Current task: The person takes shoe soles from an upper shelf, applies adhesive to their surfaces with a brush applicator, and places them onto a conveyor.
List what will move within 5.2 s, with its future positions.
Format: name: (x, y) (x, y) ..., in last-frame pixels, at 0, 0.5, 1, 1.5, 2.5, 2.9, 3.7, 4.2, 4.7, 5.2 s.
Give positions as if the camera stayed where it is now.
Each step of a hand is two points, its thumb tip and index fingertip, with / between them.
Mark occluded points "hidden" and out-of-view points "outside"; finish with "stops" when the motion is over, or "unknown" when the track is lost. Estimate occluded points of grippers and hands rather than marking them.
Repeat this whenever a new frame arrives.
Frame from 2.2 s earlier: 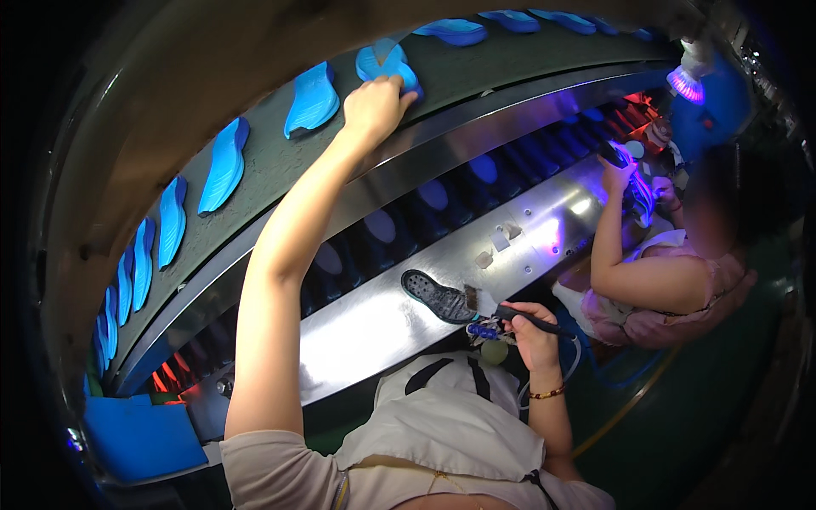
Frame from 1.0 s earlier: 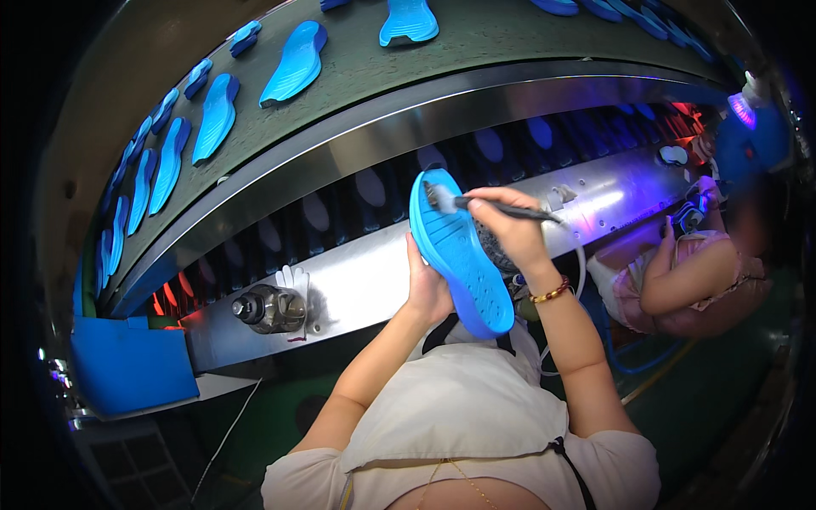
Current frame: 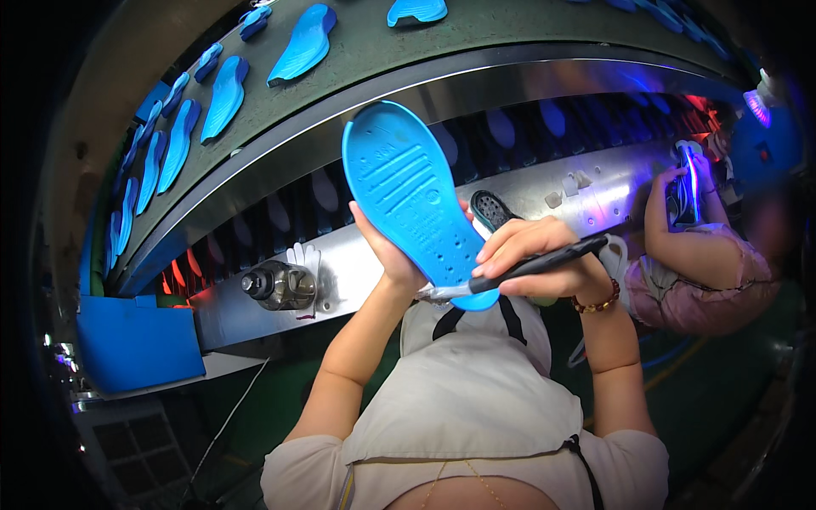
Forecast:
blue shoe sole: (418, 207) (383, 182) (455, 163) (487, 233) (436, 222) (425, 220) (410, 147) (424, 133) (453, 143) (493, 233)
black-handled adhesive brush: (516, 269) (511, 277) (511, 281) (525, 270) (511, 218) (516, 233) (502, 220) (503, 247) (509, 298) (529, 276)
left hand: (347, 205)/(442, 179) (306, 202)/(402, 153) (389, 202)/(443, 189) (442, 221)/(469, 229) (370, 187)/(446, 175) (356, 190)/(425, 167) (347, 175)/(425, 141) (369, 166)/(415, 145) (382, 150)/(429, 142) (457, 192)/(472, 213)
right hand: (503, 284)/(494, 269) (502, 292)/(491, 275) (504, 295)/(491, 276) (517, 290)/(499, 279) (495, 229)/(488, 211) (494, 264)/(485, 250) (511, 221)/(499, 207) (493, 259)/(485, 236) (491, 314)/(481, 305) (523, 283)/(503, 280)

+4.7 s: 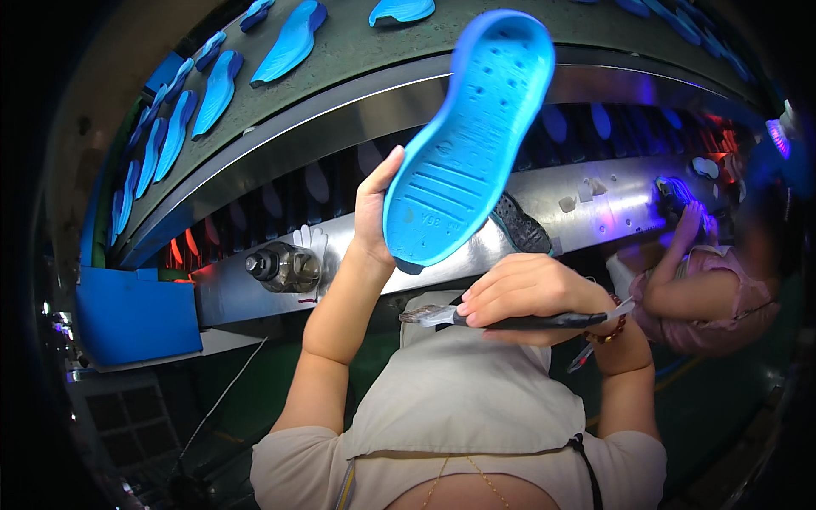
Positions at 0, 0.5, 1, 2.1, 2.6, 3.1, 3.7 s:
blue shoe sole: (467, 143) (502, 239) (483, 231) (499, 214) (522, 48) outside outside
black-handled adhesive brush: (510, 319) (533, 294) (558, 245) (528, 231) (560, 235) (556, 228) (507, 233)
left hand: (392, 150)/(442, 145) (468, 202)/(480, 220) (436, 201)/(449, 219) (472, 200)/(490, 212) (446, 50)/(505, 51) (511, 225)/(508, 225) (472, 324)/(480, 316)
right hand: (491, 332)/(482, 324) (526, 300)/(506, 296) (553, 257)/(540, 244) (511, 228)/(518, 210) (620, 243)/(594, 234) (596, 257)/(579, 246) (547, 248)/(530, 238)

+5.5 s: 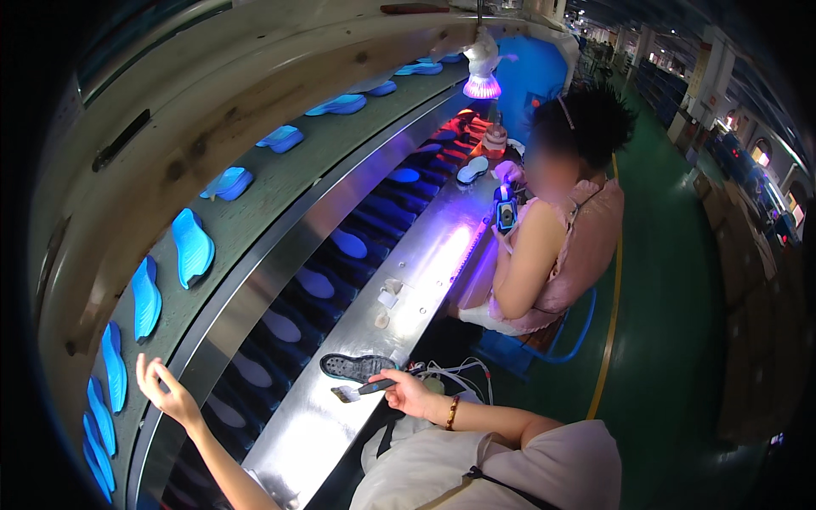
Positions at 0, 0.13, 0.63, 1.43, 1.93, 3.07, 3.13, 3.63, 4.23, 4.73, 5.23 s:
black-handled adhesive brush: (375, 386) (375, 388) (385, 374) (379, 364) (380, 373) (383, 372) (384, 372) (374, 366) (352, 365) (354, 369) (359, 369)
left hand: (156, 364)/(153, 360) (144, 351)/(134, 349) (149, 352)/(137, 352) (153, 355)/(141, 354) (155, 354)/(144, 353) (155, 348)/(147, 346) (155, 348)/(147, 346) (164, 342)/(157, 339) (167, 337)/(162, 335) stops
right hand: (383, 372)/(371, 382) (384, 371)/(372, 380) (394, 360)/(381, 369) (385, 350)/(373, 360) (386, 357)/(375, 365) (391, 357)/(378, 365) (391, 356)/(378, 364) (385, 352)/(370, 360) (365, 351)/(350, 360) stops

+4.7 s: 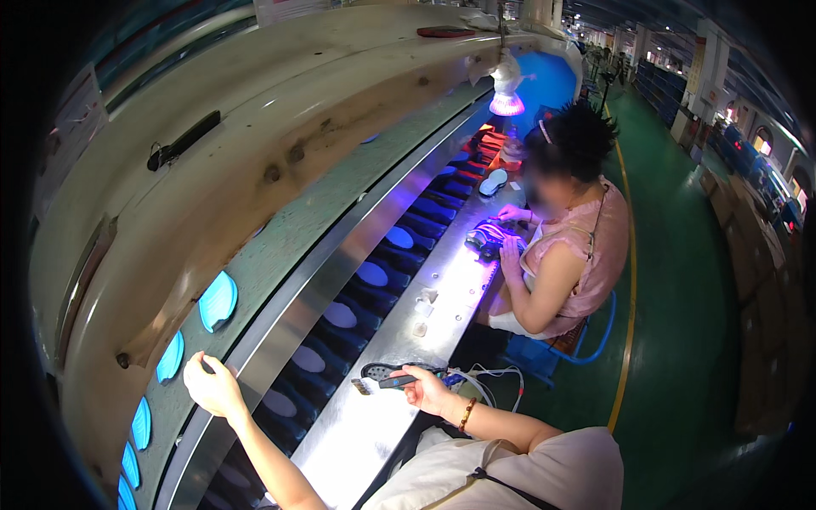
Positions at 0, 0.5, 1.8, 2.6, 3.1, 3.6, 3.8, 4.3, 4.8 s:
blue shoe sole: (255, 219) (255, 219) (255, 219) (255, 234) (305, 353) (370, 400) (367, 399) (350, 415) (357, 404)
black-handled adhesive brush: (395, 381) (400, 381) (408, 365) (453, 371) (431, 338) (363, 352) (349, 375) (404, 422) (371, 381)
left hand: (204, 359)/(199, 357) (206, 356)/(199, 354) (214, 351)/(211, 348) (270, 252)/(259, 256) (301, 424)/(310, 386) (315, 412)/(364, 380) (316, 414)/(345, 381) (301, 430)/(337, 395) (298, 413)/(340, 378)
right hand: (406, 366)/(392, 376) (408, 366)/(395, 376) (410, 366)/(401, 359) (457, 370)/(450, 365) (435, 336)/(425, 332) (359, 354)/(353, 350) (340, 382)/(334, 376) (402, 430)/(389, 425) (370, 390)/(355, 387)

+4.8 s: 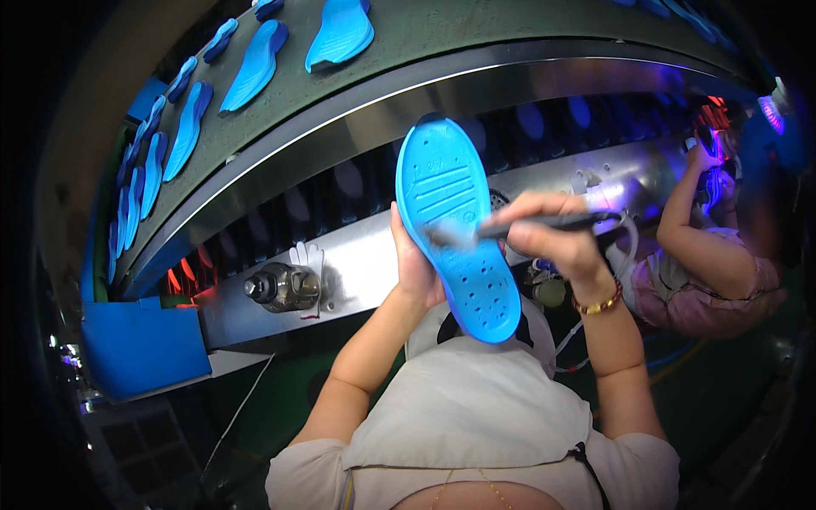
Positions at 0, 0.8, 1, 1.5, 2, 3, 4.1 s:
blue shoe sole: (455, 229) (385, 178) (389, 167) (468, 152) (508, 238) (461, 229) (416, 154)
black-handled adhesive brush: (520, 227) (539, 279) (520, 267) (521, 279) (541, 281) (529, 224) (533, 232)
left hand: (390, 202)/(469, 193) (305, 197)/(405, 136) (302, 186)/(407, 132) (406, 199)/(455, 177) (470, 220)/(497, 230) (385, 191)/(471, 178) (320, 179)/(394, 121)
right hand: (510, 236)/(495, 219) (525, 285)/(514, 266) (522, 276)/(512, 257) (519, 291)/(507, 274) (541, 298)/(526, 285) (516, 234)/(510, 217) (540, 248)/(526, 218)

